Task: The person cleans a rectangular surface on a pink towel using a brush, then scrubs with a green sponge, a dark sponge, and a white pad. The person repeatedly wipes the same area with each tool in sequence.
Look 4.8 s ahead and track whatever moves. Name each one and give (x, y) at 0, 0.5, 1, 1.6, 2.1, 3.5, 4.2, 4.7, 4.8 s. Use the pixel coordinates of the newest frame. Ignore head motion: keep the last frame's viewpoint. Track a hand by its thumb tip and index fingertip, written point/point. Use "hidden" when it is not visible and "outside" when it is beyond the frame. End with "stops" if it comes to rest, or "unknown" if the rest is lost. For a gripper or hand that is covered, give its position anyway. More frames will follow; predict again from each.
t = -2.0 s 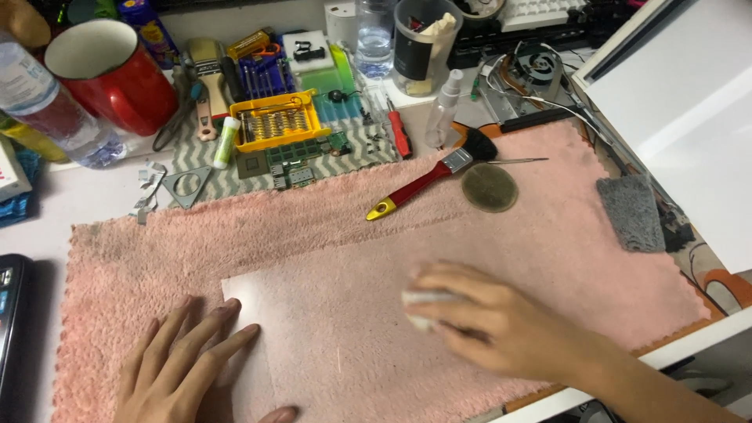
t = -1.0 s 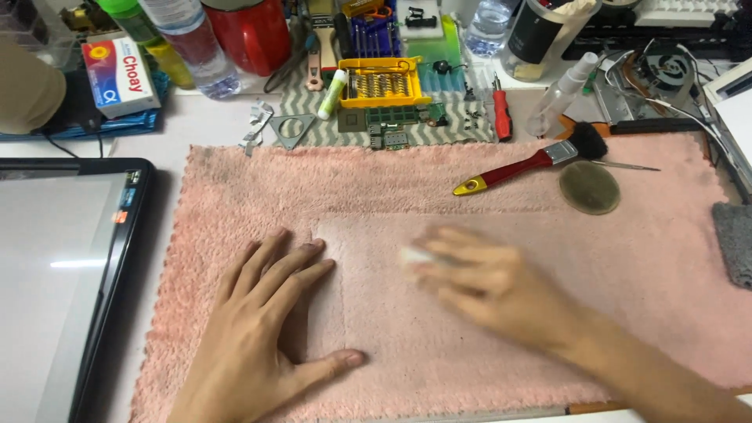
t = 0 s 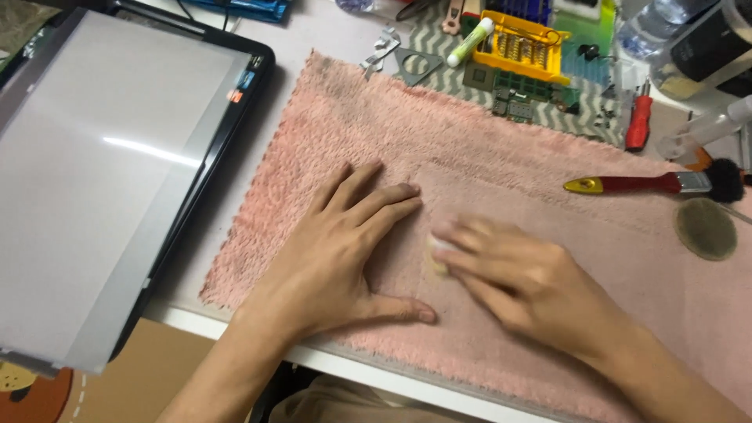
round white and yellow sponge pad: (461, 255) (431, 306) (466, 299) (484, 327) (547, 295) (534, 328) (634, 314) outside (733, 330)
left hand: (435, 330)/(422, 197) (422, 306)/(420, 196) (420, 258)/(422, 202) (424, 267)/(430, 203) (417, 271)/(427, 204) (437, 290)/(429, 204) (422, 282)/(423, 200) (419, 262)/(428, 205) (420, 256)/(431, 210)
right hand: (455, 285)/(425, 258) (426, 333)/(394, 296) (453, 328)/(433, 295) (478, 356)/(456, 327) (536, 319)/(515, 302) (538, 345)/(517, 325) (616, 342)/(610, 316) (731, 374)/outside (702, 351)/(711, 317)

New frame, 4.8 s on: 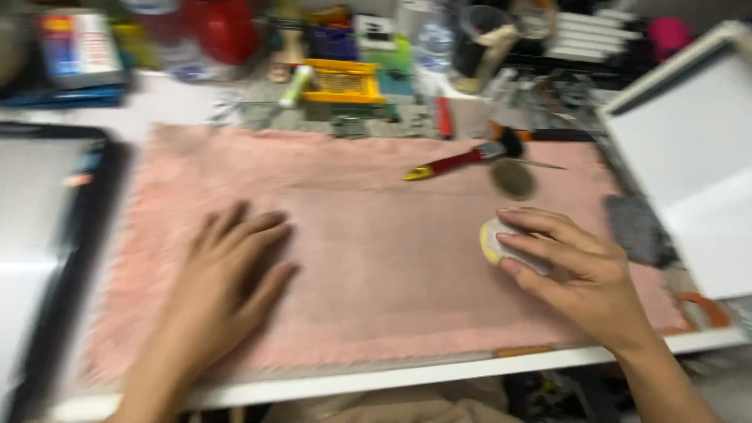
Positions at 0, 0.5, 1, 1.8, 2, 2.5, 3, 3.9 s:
round white and yellow sponge pad: (512, 246) (299, 326) (538, 297) (460, 315) (537, 315) (285, 322) (522, 281) (520, 272)
left hand: (292, 272)/(292, 230) (290, 271)/(285, 227) (296, 275)/(291, 230) (278, 268)/(286, 234) (279, 270)/(288, 235) (276, 263)/(288, 234) (277, 263)/(289, 234) (265, 263)/(288, 236)
right hand: (504, 268)/(497, 242) (293, 357)/(267, 346) (533, 318)/(513, 301) (445, 340)/(430, 319) (520, 326)/(505, 302) (277, 348)/(259, 332) (509, 298)/(493, 277) (501, 289)/(487, 273)

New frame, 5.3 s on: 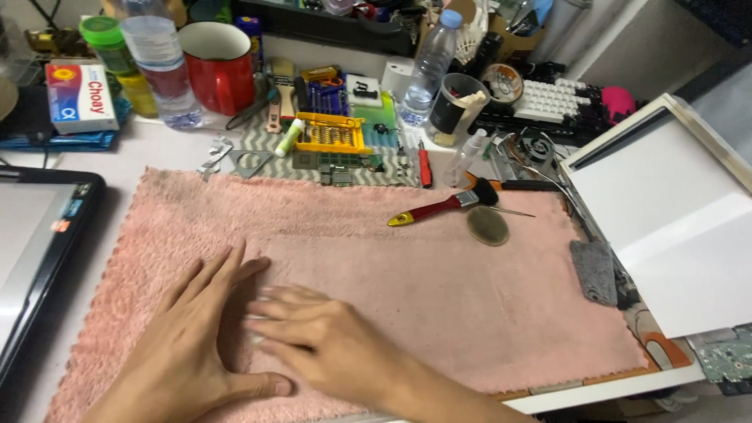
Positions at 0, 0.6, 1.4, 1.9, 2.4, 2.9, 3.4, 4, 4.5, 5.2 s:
round white and yellow sponge pad: (275, 320) (394, 289) (479, 270) (299, 268) (483, 257) (540, 251) (539, 257) stops
translucent rectangular plastic sheet: (376, 305) (376, 305) (376, 305) (376, 305) (376, 305) (398, 308) (407, 309) (411, 301) (404, 302) (386, 314)
left hand: (290, 395)/(252, 249) (301, 395)/(255, 243) (296, 391)/(292, 305) (291, 386)/(283, 302) (292, 340)/(280, 304) (285, 276)/(258, 240) (260, 282)/(276, 255) (249, 286)/(254, 256) (241, 294)/(241, 269) (271, 307)/(251, 275)
right hand: (265, 344)/(245, 320) (385, 307)/(369, 278) (460, 287)/(450, 258) (290, 281)/(271, 258) (469, 269)/(463, 241) (518, 251)/(524, 229) (534, 257)/(530, 223) (561, 297)/(538, 252) (559, 297)/(536, 253) (245, 354)/(263, 261)

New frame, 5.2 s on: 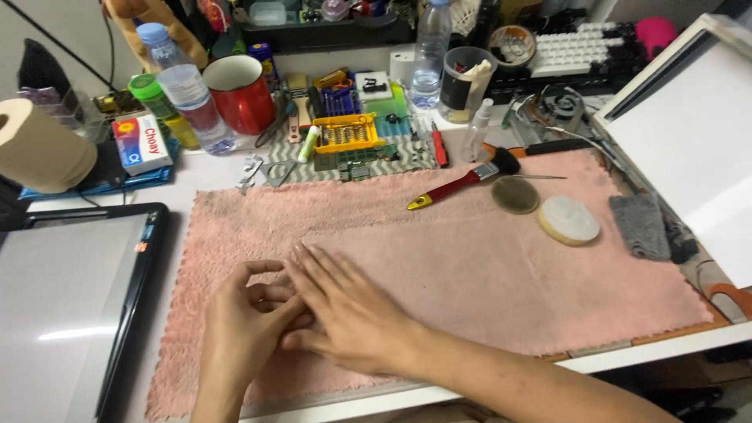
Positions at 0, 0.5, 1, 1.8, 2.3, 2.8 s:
translucent rectangular plastic sheet: (409, 294) (409, 297) (400, 298) (404, 297) (396, 297) (398, 265)
left hand: (304, 297)/(286, 271) (301, 293)/(284, 269) (301, 295)/(286, 273) (291, 298)/(287, 276) (289, 294)/(286, 277) (277, 287)/(275, 276)
right hand: (284, 337)/(292, 258) (500, 268)/(488, 225) (291, 333)/(296, 261) (533, 297)/(520, 276) (478, 339)/(481, 320) (559, 312)/(544, 250)

